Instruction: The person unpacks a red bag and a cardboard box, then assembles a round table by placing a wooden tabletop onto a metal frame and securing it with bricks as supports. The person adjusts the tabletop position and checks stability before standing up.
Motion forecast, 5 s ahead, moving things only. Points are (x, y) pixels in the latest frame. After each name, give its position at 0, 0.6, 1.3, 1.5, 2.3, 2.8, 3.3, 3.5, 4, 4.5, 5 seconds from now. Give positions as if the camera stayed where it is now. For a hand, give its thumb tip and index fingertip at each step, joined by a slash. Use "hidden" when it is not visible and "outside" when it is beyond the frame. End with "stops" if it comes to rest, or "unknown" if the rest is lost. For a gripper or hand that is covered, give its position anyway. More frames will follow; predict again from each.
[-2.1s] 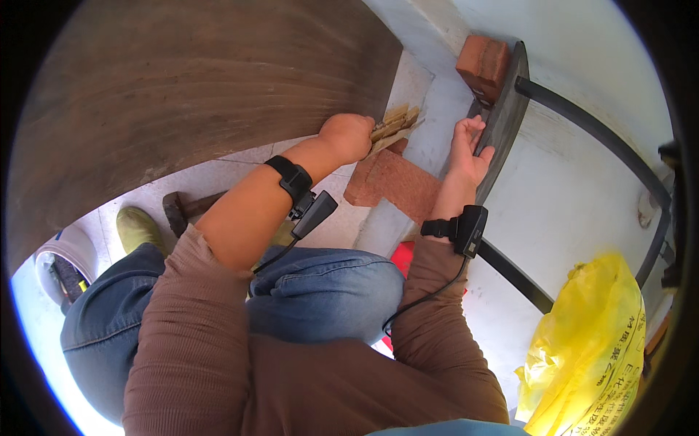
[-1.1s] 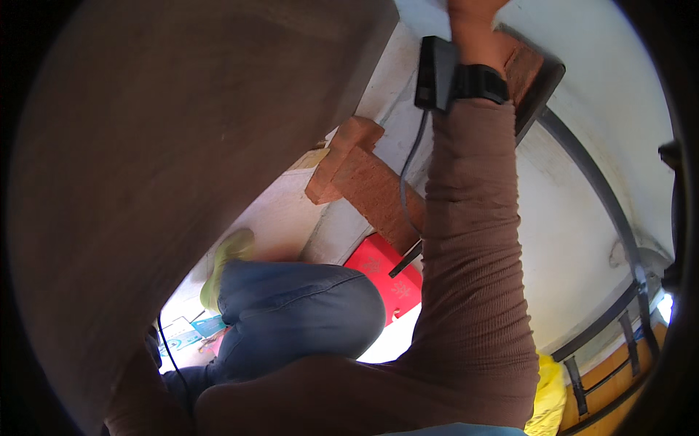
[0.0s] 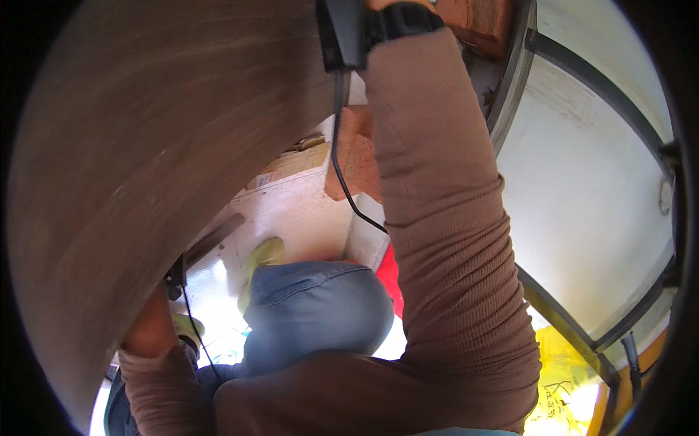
large brown wooden board: (137, 136) (137, 136) (137, 136) (137, 136) (92, 121) (119, 133) (105, 121) (121, 127) (119, 152) (173, 147) (281, 182)
left hand: (212, 177)/(207, 144) (256, 181)/(258, 151) (415, 226)/(429, 201) (440, 205)/(439, 190) (188, 178)/(176, 148) (220, 208)/(198, 170) (205, 237)/(167, 208) (218, 276)/(177, 253) outside/(212, 433) unknown
right hand: outside (334, 178)/(324, 174) (436, 247)/(430, 220) (424, 231)/(420, 214) (421, 229)/(421, 214) (423, 228)/(423, 213) (423, 228)/(422, 213) (423, 229)/(422, 212) stops

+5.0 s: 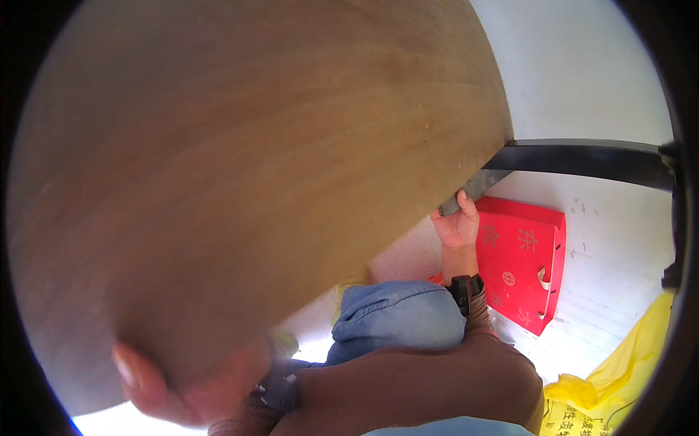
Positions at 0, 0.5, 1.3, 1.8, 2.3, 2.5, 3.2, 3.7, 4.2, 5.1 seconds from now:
large brown wooden board: (240, 163) (249, 119) (237, 124) (237, 124) (209, 110) (211, 122) (220, 157) (222, 143) (175, 177) (181, 190)
folded cardboard piece with label: (336, 183) (336, 183) (355, 182) (353, 184) (218, 233) (127, 227) (91, 348) (70, 340) (62, 333) (303, 1)
left hand: (123, 350)/(97, 305) (222, 186)/(198, 162) (339, 187)/(334, 154) (331, 207)/(328, 193) (204, 270)/(202, 237) (146, 267)/(146, 230) (114, 368)/(105, 333) (86, 360)/(82, 340) (84, 350)/(76, 338) (293, 7)/(284, 2)
right hand: (463, 192)/(456, 175) (464, 194)/(458, 180) (406, 241)/(387, 218) (415, 223)/(400, 205) (389, 91)/(374, 84) (397, 98)/(384, 86) (360, 168)/(336, 142) (281, 163)/(263, 142) (262, 165)/(246, 156) (394, 60)/(395, 39)

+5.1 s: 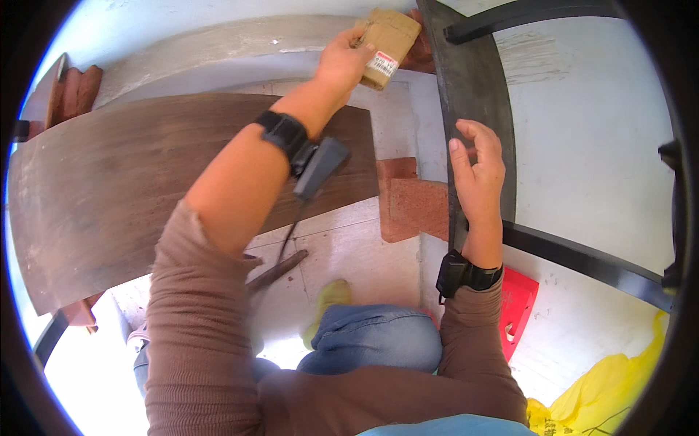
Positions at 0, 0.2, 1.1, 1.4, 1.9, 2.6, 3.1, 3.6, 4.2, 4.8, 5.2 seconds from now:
large brown wooden board: (175, 174) (175, 174) (175, 174) (175, 174) (175, 174) (175, 174) (192, 169) (182, 171) (172, 172) (161, 173) (190, 159)
folded cardboard piece with label: (384, 46) (400, 42) (419, 51) (417, 53) (420, 48) (423, 39) stops
left hand: (373, 47)/(363, 34) (391, 43)/(381, 31) (424, 66)/(425, 68) (425, 67)/(430, 64) (422, 64)/(439, 51) (381, 98)/(406, 73) (67, 138)/(47, 127) (65, 134)/(57, 120) (144, 261)/(153, 232) (126, 295)/(134, 272) (60, 310)/(60, 287)
right hand: (447, 148)/(455, 129) (443, 159)/(459, 134) (432, 163)/(455, 135) (433, 163)/(456, 135) (441, 164)/(453, 133) (450, 164)/(457, 135) (451, 165)/(459, 136) (453, 161)/(460, 136) (315, 241)/(311, 236) (347, 194)/(338, 179) (364, 182)/(348, 165)

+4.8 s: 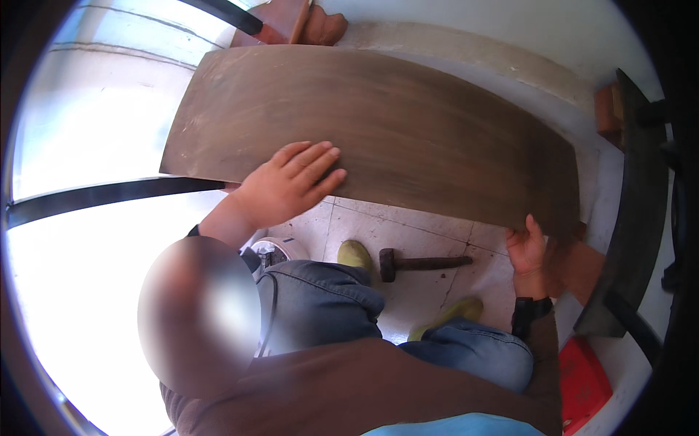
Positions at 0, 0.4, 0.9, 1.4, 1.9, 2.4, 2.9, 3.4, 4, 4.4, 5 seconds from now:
large brown wooden board: (377, 125) (422, 124) (442, 76) (543, 138) (518, 56) (499, 131) (447, 114) (448, 109) (506, 143) stops
left hand: (315, 185)/(341, 170) (245, 150)/(269, 130) unknown
right hand: (529, 216)/(526, 200) (556, 199)/(548, 181) (577, 181)/(561, 154) unknown

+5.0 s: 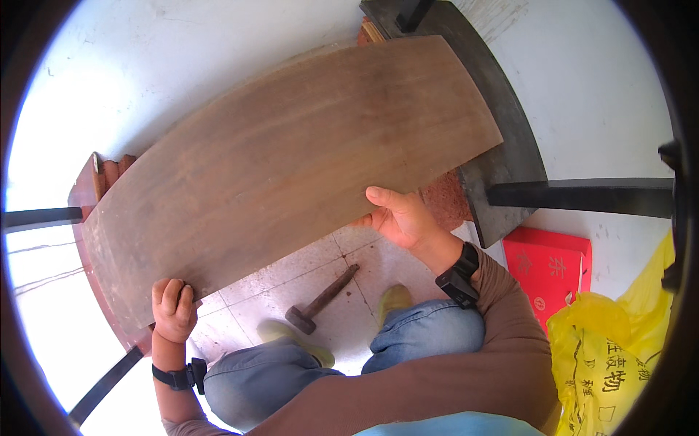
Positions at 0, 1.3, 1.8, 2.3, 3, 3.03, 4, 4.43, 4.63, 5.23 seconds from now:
large brown wooden board: (293, 166) (232, 171) (236, 175) (252, 173) stops
left hand: (192, 297)/(189, 287) (189, 279)/(190, 271) (192, 285)/(191, 273) (164, 266)/(137, 216) (171, 269)/(147, 213) (174, 270)/(151, 213) (193, 287)/(193, 235) (181, 294)/(191, 245) (183, 293)/(192, 246) (181, 290)/(189, 241)
right hand: (373, 188)/(356, 171) (376, 169)/(364, 154) (382, 172)/(368, 161) (375, 162)/(354, 107) (379, 170)/(345, 118) (379, 170)/(345, 119) (387, 202)/(343, 149) (367, 179)/(338, 151) (362, 179)/(335, 149) (361, 182)/(337, 150)

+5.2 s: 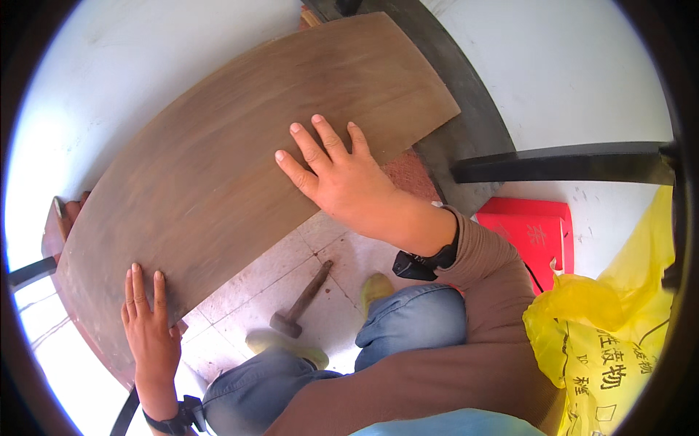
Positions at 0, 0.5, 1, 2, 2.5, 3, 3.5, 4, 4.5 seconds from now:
left hand: (161, 323)/(156, 273) (159, 312)/(160, 272) (183, 301)/(185, 275) (175, 306)/(172, 266) (174, 315)/(158, 278) (161, 326)/(154, 290) (161, 332)/(158, 299) (156, 324)/(157, 300) (145, 296)/(133, 263)
right hand: (316, 182)/(285, 154) (317, 185)/(292, 154) (356, 157)/(316, 137) (375, 157)/(334, 136) (335, 176)/(305, 156) (326, 189)/(297, 164) (346, 175)/(306, 170) (361, 190)/(318, 167) (314, 165)/(265, 124)

